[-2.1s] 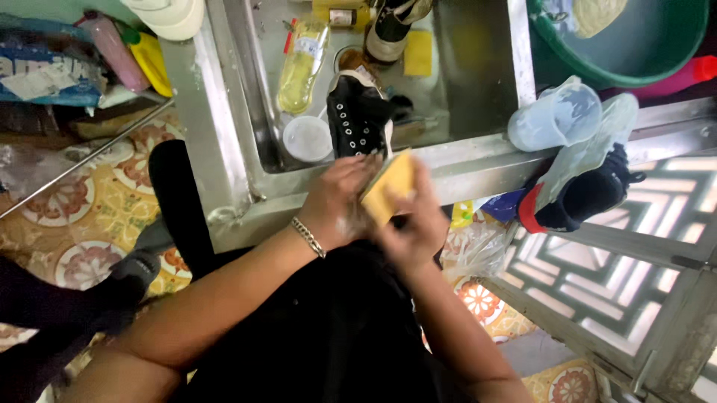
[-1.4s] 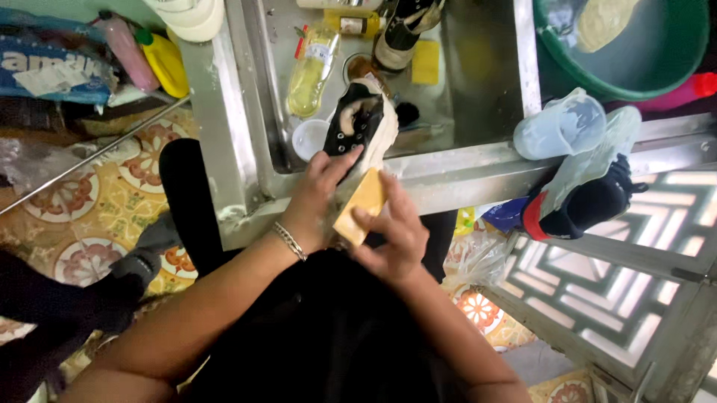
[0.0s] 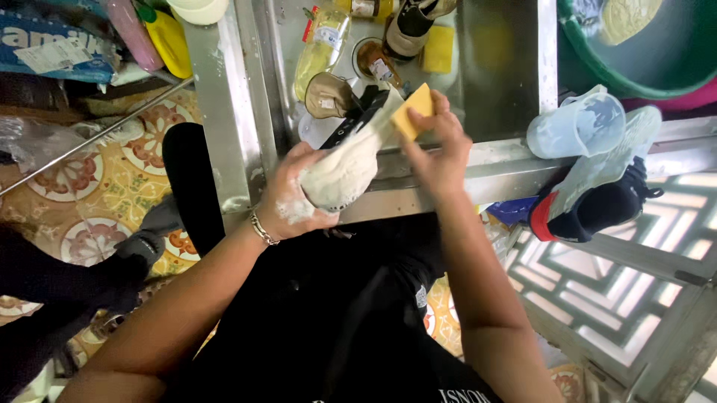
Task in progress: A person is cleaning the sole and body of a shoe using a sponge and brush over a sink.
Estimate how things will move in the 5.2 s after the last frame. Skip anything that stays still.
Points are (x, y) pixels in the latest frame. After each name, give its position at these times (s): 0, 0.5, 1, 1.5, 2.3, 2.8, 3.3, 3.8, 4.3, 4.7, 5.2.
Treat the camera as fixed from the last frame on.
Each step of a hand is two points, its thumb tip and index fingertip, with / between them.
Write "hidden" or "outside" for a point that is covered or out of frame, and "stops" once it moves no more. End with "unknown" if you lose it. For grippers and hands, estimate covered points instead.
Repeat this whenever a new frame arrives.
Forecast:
black high-top sneaker with white sole: (352, 148) (372, 142) (358, 155) (355, 158) (381, 178) (381, 186) (375, 187) (354, 179) (307, 161) (303, 164) (295, 155)
yellow-orange sponge: (413, 112) (425, 98) (435, 86) stops
black scrub brush with handle: (405, 110) (405, 110) (405, 110) (405, 110) (405, 110) (405, 110) (405, 110) (405, 110) (385, 113) (408, 107) (399, 75)
left hand: (341, 220)/(329, 160) (349, 245)/(351, 184) (328, 211)/(327, 189) (327, 196)/(338, 137) (316, 154)/(331, 167) (330, 200)/(331, 203) (352, 225)/(317, 217) (354, 187)/(369, 168) (286, 158)/(299, 131) (270, 144)/(300, 138) (257, 135)/(296, 123)
right hand: (398, 131)/(411, 115) (442, 98)/(450, 73) (383, 159)/(420, 116) (376, 160)/(372, 142) (445, 164)/(446, 174) (448, 194)/(445, 194) (444, 197)/(451, 190) (371, 183)/(361, 176) (396, 81)/(396, 95) (364, 116)/(372, 119) (418, 91)/(430, 86)

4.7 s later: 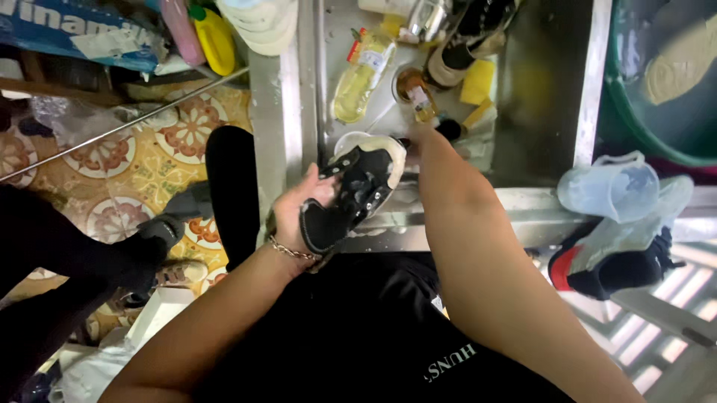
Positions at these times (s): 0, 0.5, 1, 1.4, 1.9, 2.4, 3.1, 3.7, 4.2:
black high-top sneaker with white sole: (353, 193) (346, 183) (345, 183) (342, 184) (375, 173) (380, 176) (377, 181) (378, 184) (377, 173)
black scrub brush with handle: (446, 130) (442, 99) (439, 110) (436, 122) (429, 143) (415, 153) (402, 171) (395, 170) (434, 141)
left hand: (324, 171)/(354, 167) (313, 161)/(351, 152) (288, 156)/(346, 147) (284, 156)/(344, 154) (333, 134)/(391, 142) (339, 132)/(402, 144) (335, 135)/(401, 142) (334, 131)/(397, 145) (327, 136)/(368, 150)
right hand: (401, 133)/(407, 136) (459, 117)/(471, 112) (377, 156)/(381, 155) (385, 152)/(381, 139) (438, 175)/(442, 166) (432, 182)/(429, 185) (419, 196)/(418, 195) (418, 197)/(418, 194) (452, 173)/(450, 177)

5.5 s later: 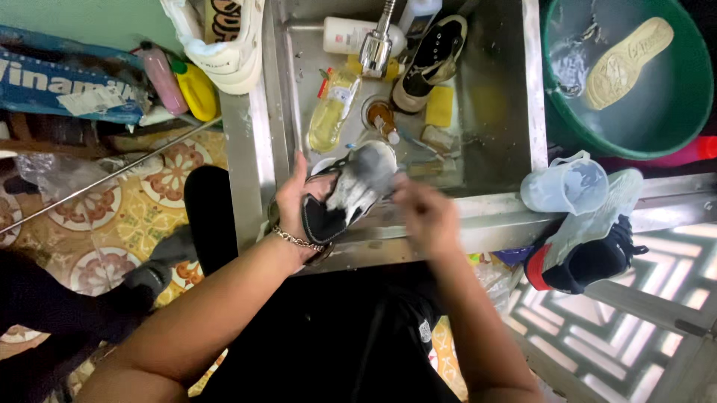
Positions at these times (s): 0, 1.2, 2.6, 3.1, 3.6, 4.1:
black scrub brush with handle: (378, 168) (426, 169) (386, 209) (440, 183) (373, 225) (437, 188)
left hand: (299, 152)/(364, 163) (396, 210)/(376, 168) (413, 253)/(395, 225) (383, 236)/(371, 219) (392, 244)/(380, 228) (372, 251)/(367, 238)
right hand: (401, 195)/(397, 198) (438, 200)/(438, 196) (413, 228)/(411, 232) (463, 208)/(458, 205) (392, 242)/(394, 241) (461, 209)/(463, 205)

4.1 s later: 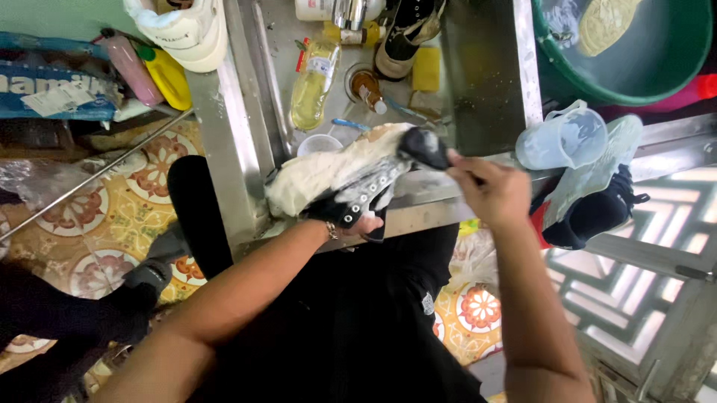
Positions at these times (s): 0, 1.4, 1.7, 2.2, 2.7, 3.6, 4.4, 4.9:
black high-top sneaker with white sole: (342, 179) (343, 178) (343, 176) (393, 132) (361, 159) (355, 177) (360, 116) (355, 141)
black scrub brush with handle: (427, 150) (402, 161) (427, 144) (507, 135) (364, 171) (363, 192) (394, 139) (385, 154)
left hand: (366, 224)/(360, 211) (362, 220)/(364, 218) (395, 218)/(378, 189) (319, 99)/(409, 100) (274, 95)/(323, 99) (336, 149)/(334, 141) (337, 138)/(341, 161) (322, 161)/(330, 171)
right hand: (454, 171)/(455, 166) (428, 184)/(426, 186) (450, 176)/(447, 176) (516, 173)/(506, 163) (395, 192)/(393, 188) (383, 213)/(386, 204) (413, 170)/(417, 165) (410, 184)/(410, 184)

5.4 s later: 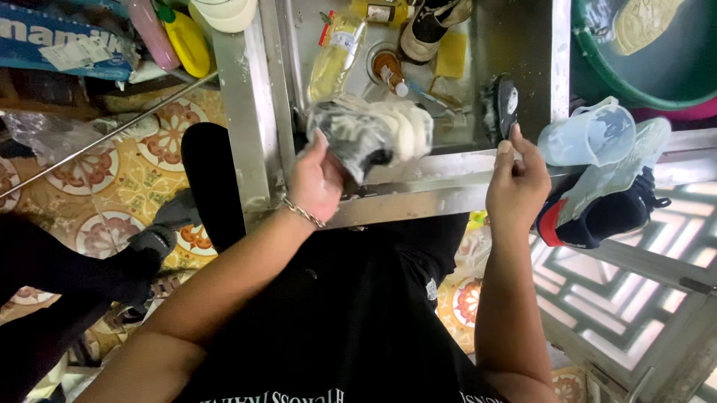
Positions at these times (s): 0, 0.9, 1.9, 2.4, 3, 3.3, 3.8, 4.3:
black high-top sneaker with white sole: (367, 132) (337, 158) (409, 120) (416, 118) (412, 124) (401, 112) (402, 109) (403, 121)
black scrub brush with handle: (503, 110) hidden (468, 139) (423, 171) (420, 153) (419, 145) (430, 152) (430, 140)
left hand: (319, 124)/(332, 122) (321, 174)/(321, 149) (402, 183)/(396, 187) (418, 183)/(421, 165) (398, 192)/(403, 180) (405, 179)/(410, 168) (414, 174)/(416, 157) (426, 185)/(424, 183)
right hand: (510, 149)/(515, 133) (369, 132)/(363, 131) (482, 171)/(484, 166) (452, 200)/(453, 202) (439, 190)/(440, 189) (431, 181)/(427, 182) (445, 184)/(444, 185) (442, 174)/(438, 179)

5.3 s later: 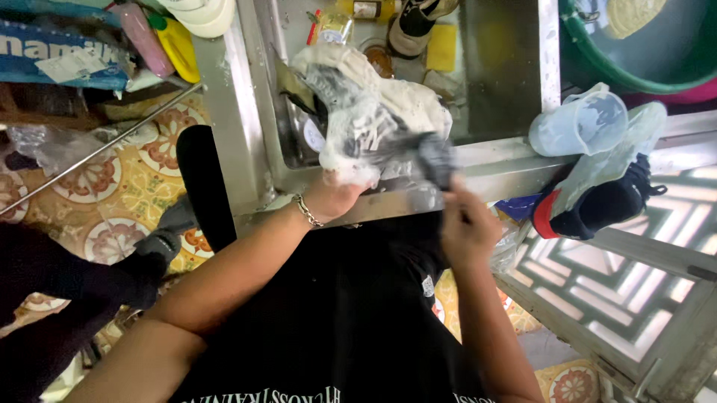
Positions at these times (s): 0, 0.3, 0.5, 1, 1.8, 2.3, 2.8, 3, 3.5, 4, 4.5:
black high-top sneaker with white sole: (372, 112) (392, 123) (406, 133) (417, 149) (420, 146) (413, 138) (416, 82) (427, 78) (427, 68) (393, 55) (387, 67)
black scrub brush with handle: (436, 160) (505, 141) (481, 125) (484, 136) (494, 119) (492, 84) (398, 120) (460, 107) (394, 124) (363, 141) (428, 97)
left hand: (376, 175)/(374, 164) (359, 179)/(358, 166) (357, 182)/(356, 167) (370, 179)/(372, 163) (354, 168)/(361, 154) (368, 152)/(379, 140) (369, 92)/(395, 79) (344, 84)/(379, 120) (295, 79)/(403, 61) (312, 86)/(381, 91) (293, 79)/(384, 49)
right hand: (453, 191)/(452, 185) (501, 178)/(482, 188) (488, 173)/(458, 159) (442, 207)/(454, 147) (460, 202)/(467, 133) (493, 122)/(473, 116) (418, 159)/(418, 169) (463, 146)/(467, 142) (421, 157)/(416, 164) (386, 170)/(382, 181) (437, 138)/(434, 142)

